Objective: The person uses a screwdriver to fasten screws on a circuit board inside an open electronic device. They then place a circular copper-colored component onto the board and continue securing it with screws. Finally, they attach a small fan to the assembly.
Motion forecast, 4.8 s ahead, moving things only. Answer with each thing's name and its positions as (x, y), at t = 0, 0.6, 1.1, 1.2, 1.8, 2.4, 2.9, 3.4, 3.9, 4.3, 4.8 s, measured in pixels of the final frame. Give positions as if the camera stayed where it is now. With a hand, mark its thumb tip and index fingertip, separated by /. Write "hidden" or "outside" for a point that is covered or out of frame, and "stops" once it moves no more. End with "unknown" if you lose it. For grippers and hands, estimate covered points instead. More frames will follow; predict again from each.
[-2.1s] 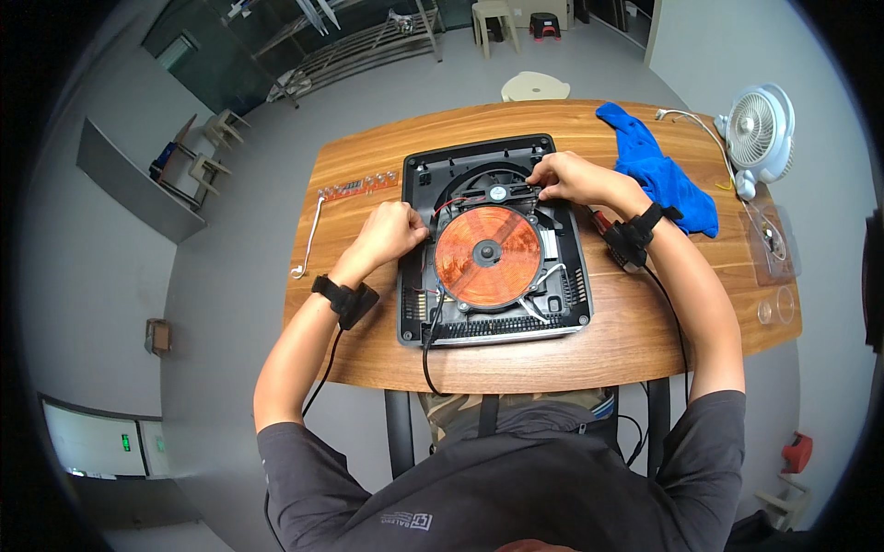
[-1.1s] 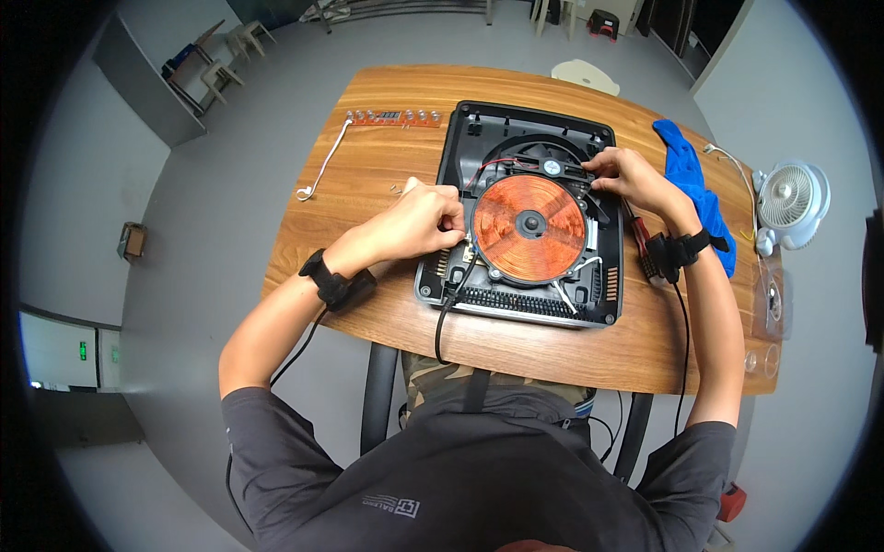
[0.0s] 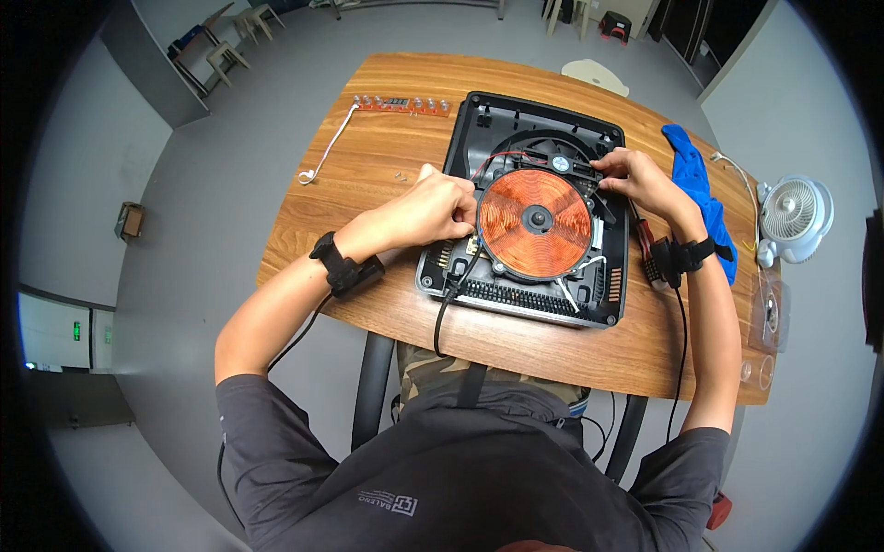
red and white flag-patterned screwdriver: (644, 228) (644, 228) (644, 228) (644, 228) (644, 228) (644, 228) (644, 228) (643, 232) (643, 230) (655, 207) (619, 213)
small metal screw: hidden hidden hidden hidden hidden hidden hidden hidden hidden (535, 162) (543, 180)
left hand: (467, 230)/(455, 227) (448, 211)/(451, 203) (356, 203)/(356, 197) (355, 201)/(355, 195) (397, 178)/(401, 166) (403, 174)/(400, 170) (412, 155)/(410, 148) (476, 169)/(478, 158) (508, 174)/(510, 168) (529, 162)/(530, 154) (537, 183)/(540, 173)
right hand: (601, 185)/(595, 167) (601, 185)/(593, 166) (599, 185)/(591, 167) (598, 184)/(590, 166) (598, 187)/(590, 166) (596, 187)/(588, 167) (601, 187)/(588, 159) (637, 239)/(653, 218) (643, 244)/(657, 238) (672, 233)/(676, 212) (638, 237)/(644, 215)

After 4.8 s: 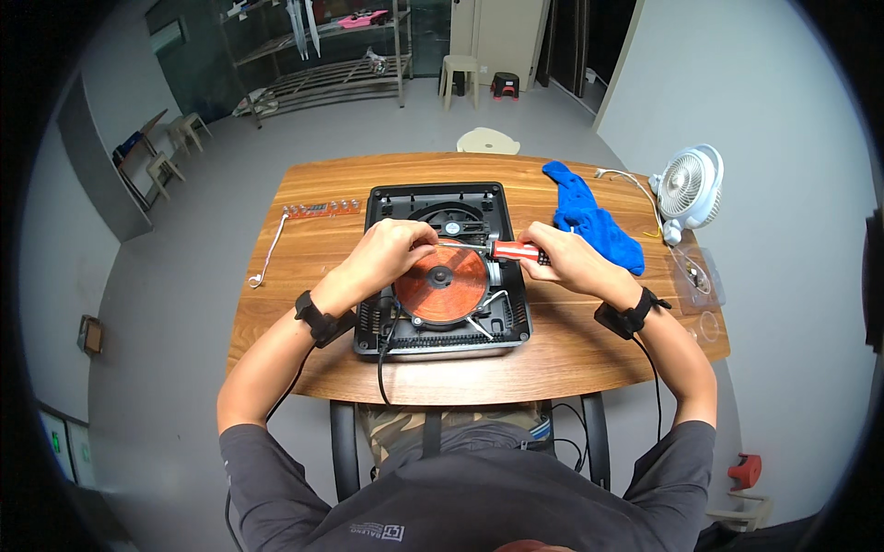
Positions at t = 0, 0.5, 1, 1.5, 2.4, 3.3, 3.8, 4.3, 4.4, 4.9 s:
red and white flag-patterned screwdriver: (499, 250) (497, 254) (498, 254) (496, 257) (495, 264) (518, 208) (511, 190) (506, 192) (505, 191) (499, 196)
small metal screw: (435, 244) (438, 247) (439, 253) (437, 255) (443, 260) (468, 232) (481, 224) stops
left hand: (430, 248)/(432, 240) (433, 250)/(432, 243) (436, 256)/(438, 245) (435, 258)/(434, 247) (433, 263)/(437, 251) (424, 249)/(429, 221) (453, 250)/(463, 235) stops
right hand: (524, 263)/(525, 244) (521, 267)/(521, 248) (523, 268)/(520, 252) (521, 269)/(519, 255) (516, 272)/(515, 264) (538, 197)/(547, 181) (515, 177)/(526, 155) (506, 175)/(516, 156) (505, 174)/(514, 155) (491, 177)/(501, 152)

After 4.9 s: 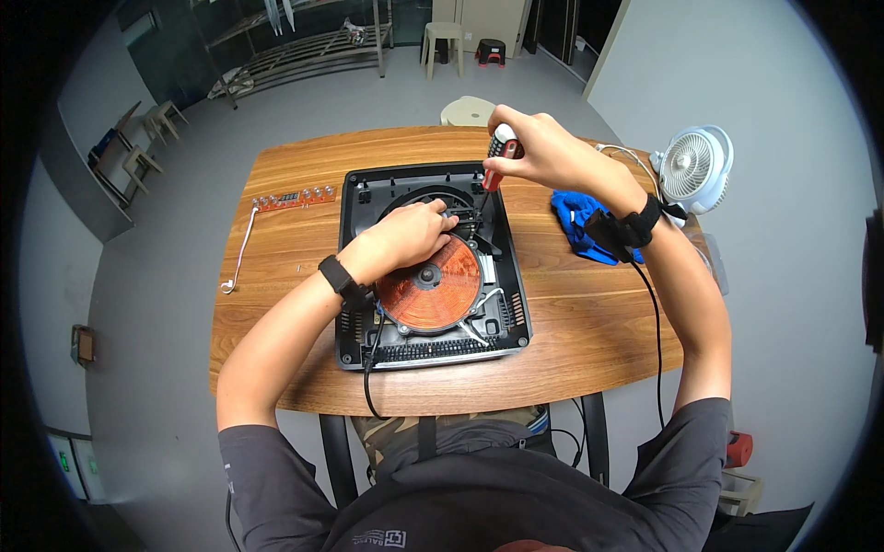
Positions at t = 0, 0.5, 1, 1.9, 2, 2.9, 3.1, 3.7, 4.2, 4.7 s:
right hand: (483, 160)/(494, 130) (469, 136)/(496, 136) (483, 140)/(482, 124) (472, 146)/(492, 130) (476, 145)/(491, 127) (472, 152)/(483, 143) (465, 145)/(489, 141) (474, 145)/(483, 134) (478, 154)/(494, 147) (475, 158)/(480, 145)

